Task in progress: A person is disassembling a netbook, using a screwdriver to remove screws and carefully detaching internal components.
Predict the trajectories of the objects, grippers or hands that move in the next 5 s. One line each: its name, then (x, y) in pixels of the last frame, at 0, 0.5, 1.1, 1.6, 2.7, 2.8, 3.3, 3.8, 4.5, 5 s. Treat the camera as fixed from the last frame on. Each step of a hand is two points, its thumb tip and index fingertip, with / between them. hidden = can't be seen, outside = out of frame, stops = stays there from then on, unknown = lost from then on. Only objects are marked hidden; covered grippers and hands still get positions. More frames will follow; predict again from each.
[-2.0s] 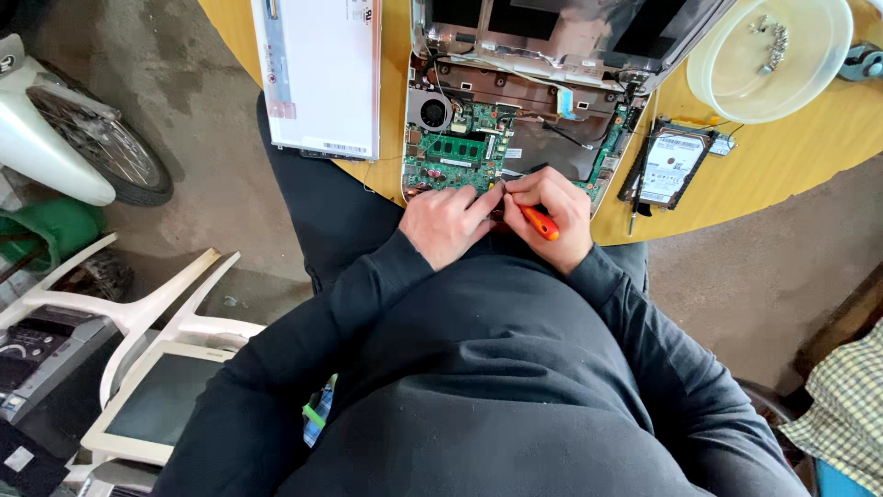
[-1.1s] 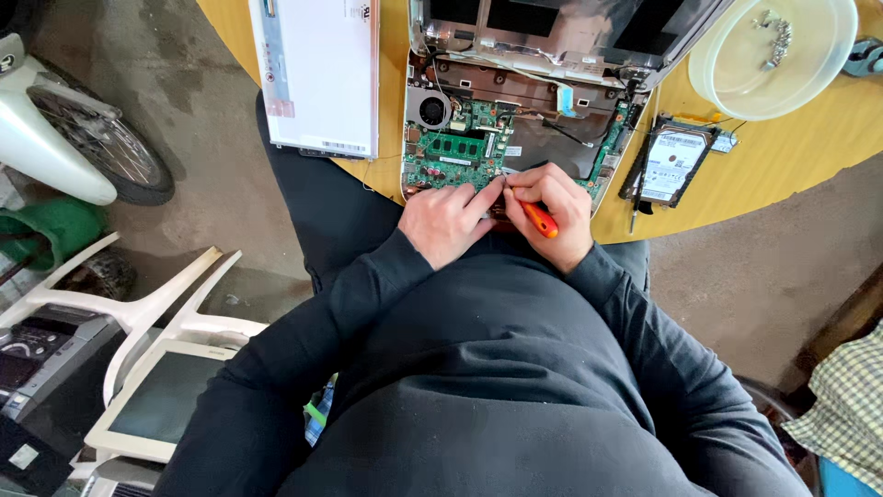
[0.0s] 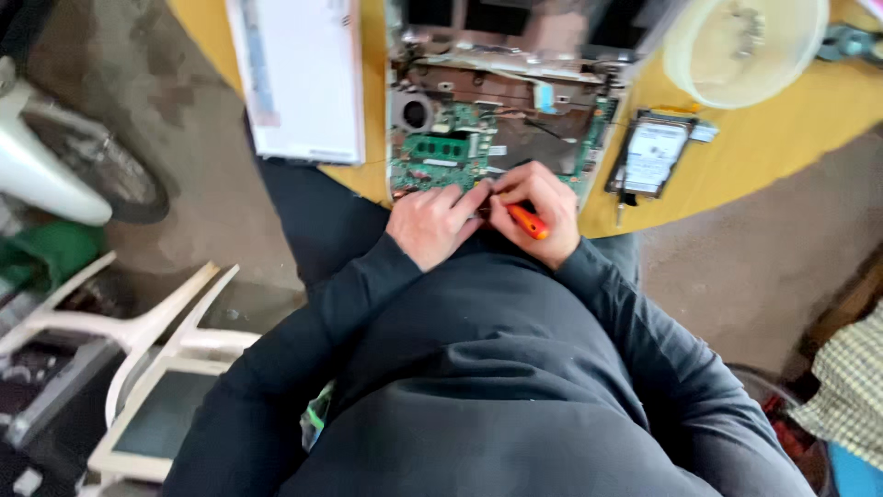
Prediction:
red-orange screwdriver: (523, 218) (639, 224) (538, 251) (531, 281) (536, 202) (532, 207) (526, 207) (521, 209) stops
left hand: (479, 220)/(486, 188) (487, 224)/(495, 190) (489, 242)/(489, 239) (479, 269)/(477, 265) (479, 216)/(479, 169) (476, 217)/(480, 170) (489, 215)/(491, 190) (488, 211)/(487, 188) (487, 207)/(483, 196) (488, 205)/(480, 197)
right hand: (489, 198)/(504, 202) (625, 208)/(633, 207) (532, 261)/(546, 266) (519, 298)/(531, 296) (502, 188)/(515, 184) (499, 192)/(508, 190) (498, 188)/(513, 189) (495, 188)/(509, 191) (494, 192)/(510, 199) (491, 193)/(508, 201)

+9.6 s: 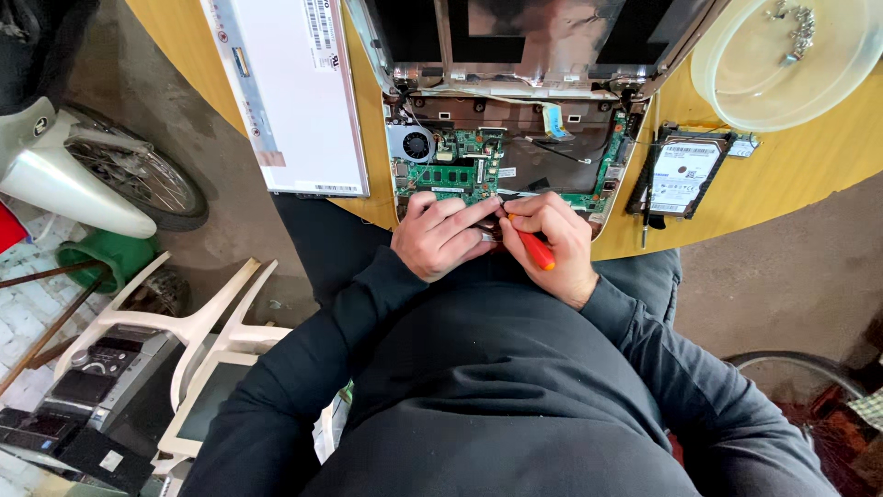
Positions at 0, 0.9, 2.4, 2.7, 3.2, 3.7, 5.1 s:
red-orange screwdriver: (530, 243) (532, 248) (659, 272) stops
left hand: (497, 241)/(476, 236) (498, 246)/(479, 239) (553, 217)/(554, 221) (551, 203)/(549, 207) (563, 199)/(548, 205) (566, 203)/(548, 204) (563, 207)/(555, 202)
right hand: (501, 221)/(518, 226) (503, 225)/(521, 231) (635, 243)/(639, 245) (632, 245)/(638, 248) stops

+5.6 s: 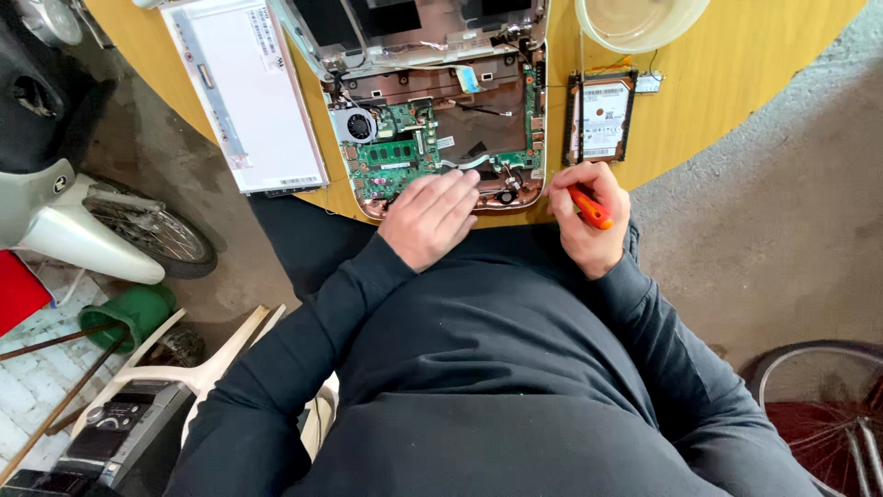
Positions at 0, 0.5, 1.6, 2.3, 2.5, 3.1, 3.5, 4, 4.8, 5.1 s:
left hand: (485, 216)/(482, 189) (478, 213)/(472, 189) (473, 162)/(466, 156) (459, 180)/(454, 164) (473, 212)/(472, 170) (480, 210)/(470, 162) (480, 214)/(470, 161) (485, 213)/(472, 159) (485, 211)/(470, 162) (493, 208)/(480, 160)

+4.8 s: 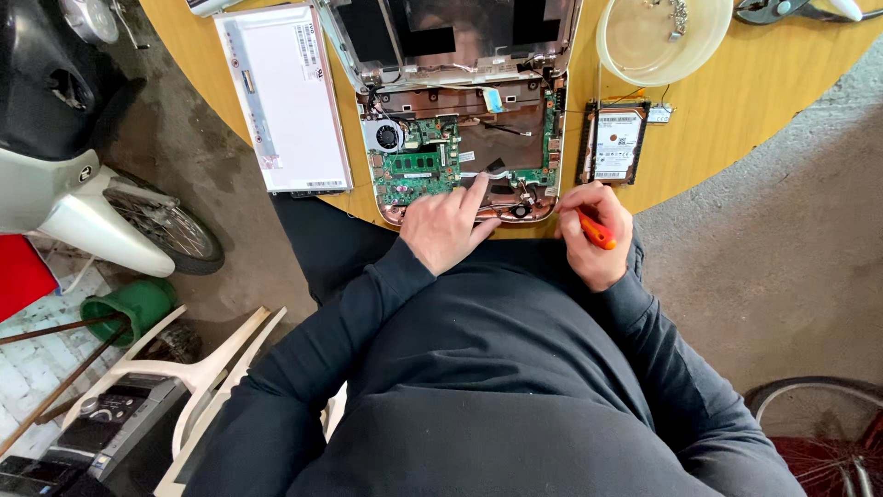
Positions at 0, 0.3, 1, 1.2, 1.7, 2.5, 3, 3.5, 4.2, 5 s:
red-orange screwdriver: (590, 228) (590, 229) (590, 229) (589, 230) (589, 228) (589, 230) (588, 229) (595, 230) (561, 237) (563, 236)
left hand: (497, 222)/(486, 175) (504, 219)/(496, 173) (504, 221)/(501, 183) (505, 219)/(500, 182) (508, 219)/(503, 176) (487, 213)/(475, 190) (484, 217)/(474, 174) (487, 223)/(484, 185) (509, 225)/(506, 174) (510, 221)/(504, 170)
right hand: (568, 207)/(567, 208) (566, 208)/(566, 207) (566, 208)/(566, 208) (565, 208)/(567, 206) (563, 209)/(565, 206) (562, 208)/(564, 208) (563, 209)/(565, 208) (577, 206)/(582, 205) (533, 224)/(545, 224) (536, 221)/(546, 222)

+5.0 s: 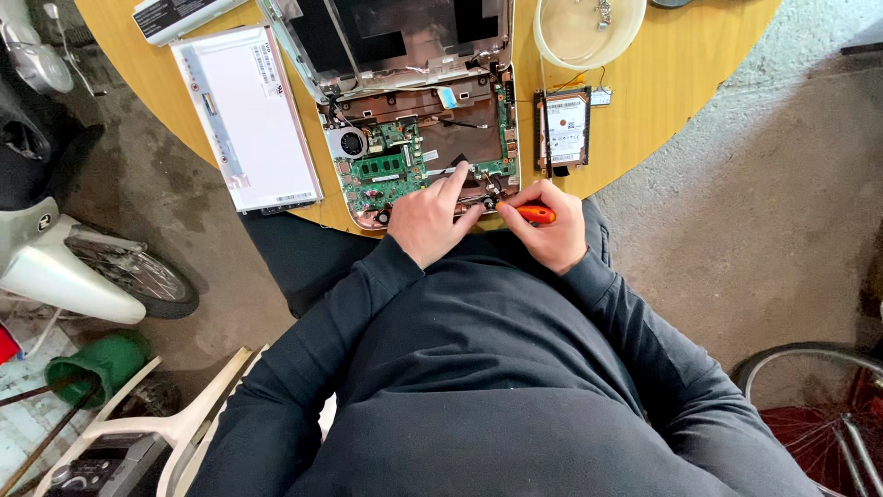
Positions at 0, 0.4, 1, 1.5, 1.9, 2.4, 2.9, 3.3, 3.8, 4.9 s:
red-orange screwdriver: (528, 213) (552, 177) (639, 74) (631, 78) stops
left hand: (479, 209)/(467, 161) (448, 221)/(444, 190) (406, 231)/(383, 256) (392, 228)/(379, 237) (374, 227)/(371, 217) (353, 327)/(416, 256) (475, 293)/(466, 274) (477, 208)/(496, 166) (466, 202)/(470, 191) (466, 201)/(469, 193)
right hand: (502, 204)/(512, 204) (543, 178)/(552, 175) (624, 79)/(641, 79) (635, 119)/(639, 150) (499, 200)/(501, 213) (309, 266)/(273, 212) (353, 256)/(327, 230) (449, 208)/(444, 208) outside outside

